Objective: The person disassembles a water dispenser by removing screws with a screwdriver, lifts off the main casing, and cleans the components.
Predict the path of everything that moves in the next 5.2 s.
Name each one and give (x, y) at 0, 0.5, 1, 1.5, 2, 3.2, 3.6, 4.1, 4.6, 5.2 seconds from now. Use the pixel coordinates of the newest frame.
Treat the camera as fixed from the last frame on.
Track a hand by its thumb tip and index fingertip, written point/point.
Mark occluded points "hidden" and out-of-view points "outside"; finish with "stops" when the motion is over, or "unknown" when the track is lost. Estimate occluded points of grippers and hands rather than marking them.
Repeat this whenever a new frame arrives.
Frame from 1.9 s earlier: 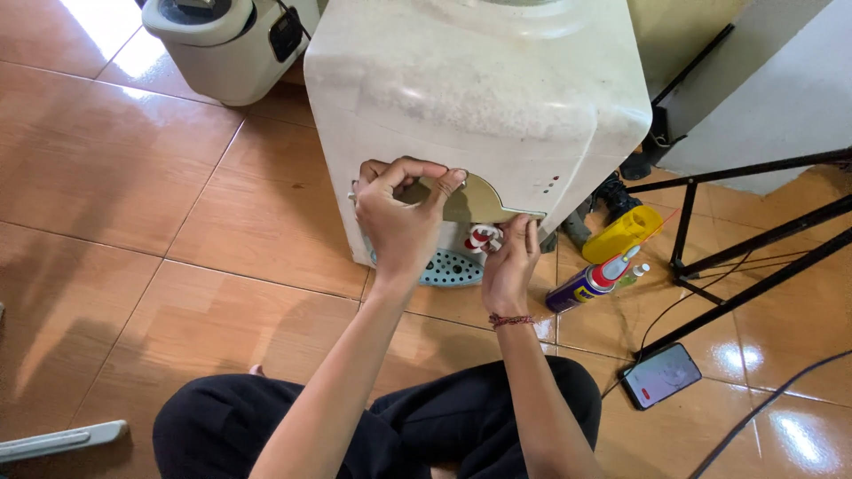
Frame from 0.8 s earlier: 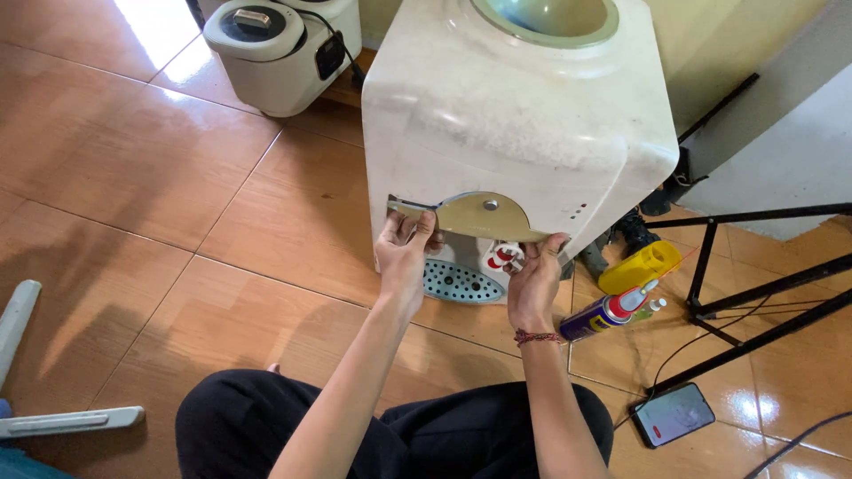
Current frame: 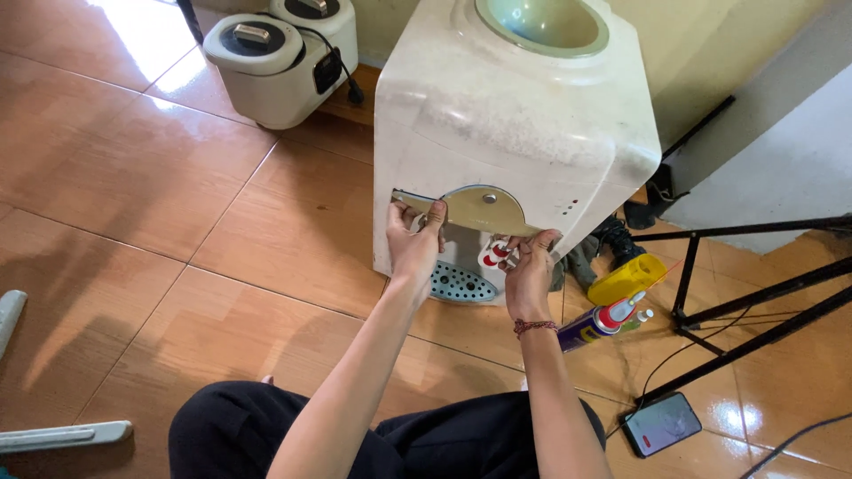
gold arched trim panel: (481, 212) (482, 211) (482, 210) (485, 212) (484, 214) (480, 212) (481, 214) (481, 214) (480, 205) (496, 178)
left hand: (438, 199)/(419, 210) (440, 202)/(440, 217) (429, 198)/(441, 231) (413, 193)/(436, 233) (397, 192)/(431, 235) (454, 223)/(428, 242) (454, 223)/(425, 245) (454, 223)/(428, 246) (456, 242)/(427, 236) (453, 217)/(436, 216)
right hand: (561, 229)/(517, 241) (561, 225)/(519, 234) (560, 226)/(521, 236) (560, 229)/(524, 234) (560, 229)/(523, 234) (506, 228)/(509, 243) (509, 229)/(509, 246) (509, 229)/(510, 244) (485, 242)/(509, 216) (510, 223)/(511, 209)

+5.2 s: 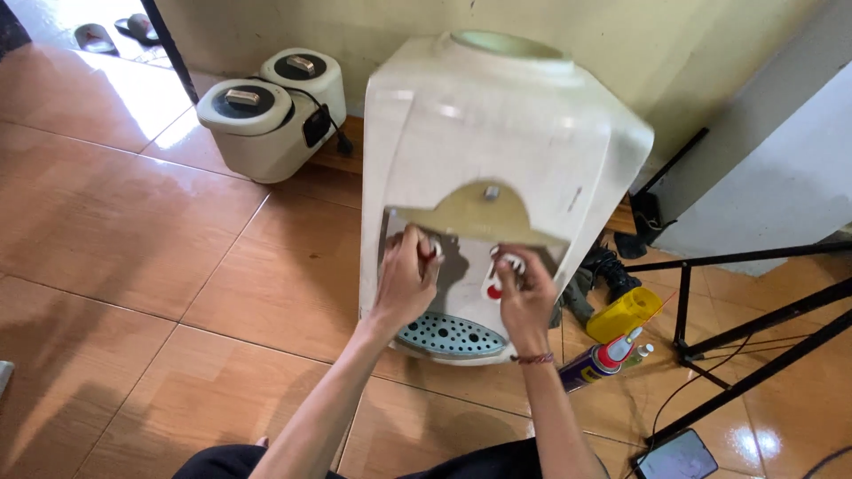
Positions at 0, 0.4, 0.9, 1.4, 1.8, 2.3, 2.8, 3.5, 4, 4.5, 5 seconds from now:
white water dispenser: (490, 186) (490, 169) (482, 190) (485, 192) (487, 169) (476, 164) stops
gold arched trim panel: (482, 214) (495, 138) (495, 128) (498, 130) (476, 211) (461, 221) stops
left hand: (443, 254)/(426, 253) (457, 202)/(443, 191) (456, 176)/(447, 160) (458, 179)/(451, 166) (443, 242)/(428, 244) (427, 247)/(417, 249) (447, 286)/(438, 299) (467, 283)/(459, 294) (446, 279)/(442, 253) (432, 288)/(432, 234) (440, 286)/(452, 247)
right hand: (498, 257)/(498, 243) (514, 193)/(516, 175) (513, 164)/(517, 154) (512, 171)/(520, 158) (487, 245)/(492, 241) (474, 253)/(476, 245) stops

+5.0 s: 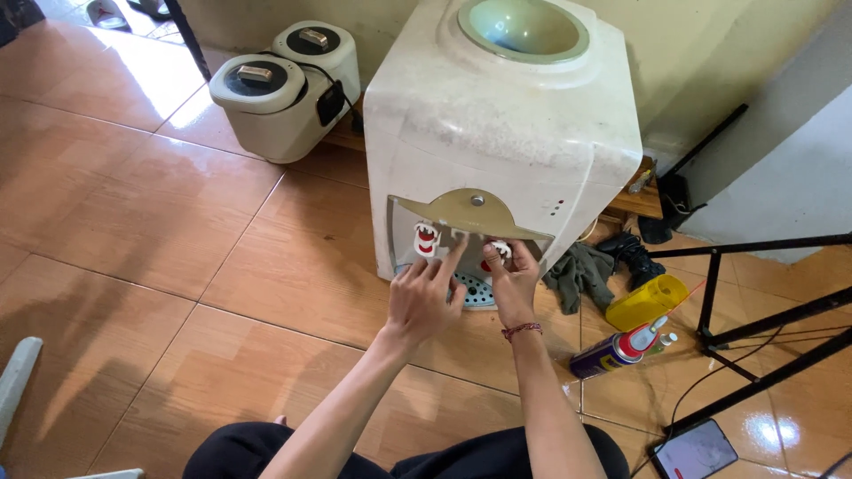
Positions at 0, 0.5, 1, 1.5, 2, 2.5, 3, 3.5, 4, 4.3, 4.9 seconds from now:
white water dispenser: (493, 144) (493, 144) (493, 144) (493, 144) (493, 144) (493, 144) (489, 157) (486, 161) (491, 143) (497, 145) (485, 157)
gold arched trim panel: (471, 213) (471, 213) (471, 213) (471, 213) (471, 213) (471, 213) (469, 215) (467, 214) (468, 207) (473, 216) (462, 235)
left hand: (450, 278)/(463, 238) (453, 283)/(449, 261) (456, 280)/(444, 234) (467, 287)/(461, 259) (479, 303)/(490, 263) (430, 244)/(412, 226) (432, 242)/(420, 229) (398, 343)/(388, 350) (397, 367)/(401, 343) (424, 273)/(408, 234) (425, 258)/(412, 253)
right hand: (485, 247)/(488, 237) (484, 248)/(489, 237) (485, 247)/(489, 238) (485, 248)/(489, 240) (483, 250)/(488, 258) (481, 248)/(488, 240) (477, 250)/(484, 239) (485, 270)/(497, 239) (494, 276)/(515, 253) (477, 254)/(490, 246) (468, 267)/(479, 258)

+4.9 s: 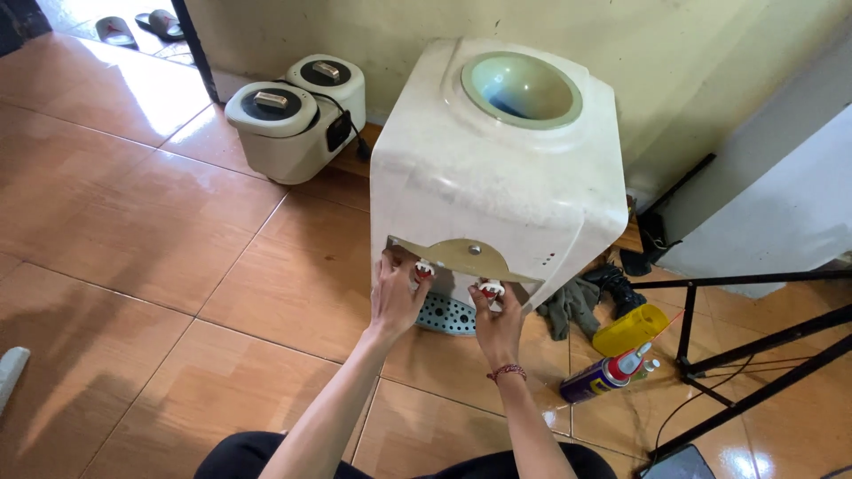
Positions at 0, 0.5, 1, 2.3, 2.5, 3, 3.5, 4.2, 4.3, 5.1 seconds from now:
white water dispenser: (490, 186) (474, 200) (427, 200) (345, 178) (334, 180) (305, 188) stops
gold arched trim panel: (467, 258) (451, 292) (419, 277) (370, 241) (369, 248) (357, 255) stops
cream power cord with plug: (587, 237) (587, 237) (587, 237) (587, 237) (587, 237) (587, 237) (587, 237) (572, 195) (578, 195) (575, 275)
left hand: (431, 279)/(418, 273) (414, 308)/(405, 295) (386, 303)/(370, 296) (356, 345)/(325, 319) (415, 347)/(403, 320) (507, 295)/(510, 269) (491, 272)/(496, 241) (527, 211)/(525, 208) (528, 211)/(526, 210) (458, 311)/(463, 303)
right hand: (472, 289)/(481, 281) (462, 314)/(476, 295) (430, 305)/(440, 286) (445, 316)/(446, 282) (484, 320)/(486, 288) (517, 283)/(530, 265) (517, 262)/(525, 255) (560, 221)/(540, 228) (570, 216)/(547, 224) (559, 256)/(548, 252)

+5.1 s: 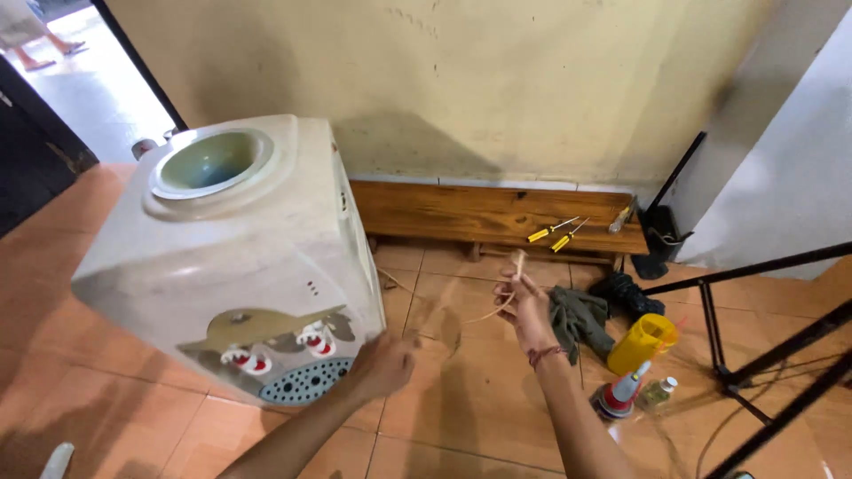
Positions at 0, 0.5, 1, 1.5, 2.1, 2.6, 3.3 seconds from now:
cream power cord with plug: (503, 303) (437, 322) (442, 335) (461, 372) (463, 381) stops
left hand: (409, 354)/(417, 344) (443, 296)/(431, 281) (439, 329)/(445, 307) (455, 379)/(458, 362) (457, 389)/(461, 378) (467, 399)/(465, 392) (461, 400)/(465, 393)
right hand: (515, 278)/(503, 275) (464, 392)/(443, 375) (468, 401)/(462, 367) (475, 387)/(474, 365) (469, 385)/(468, 377) stops

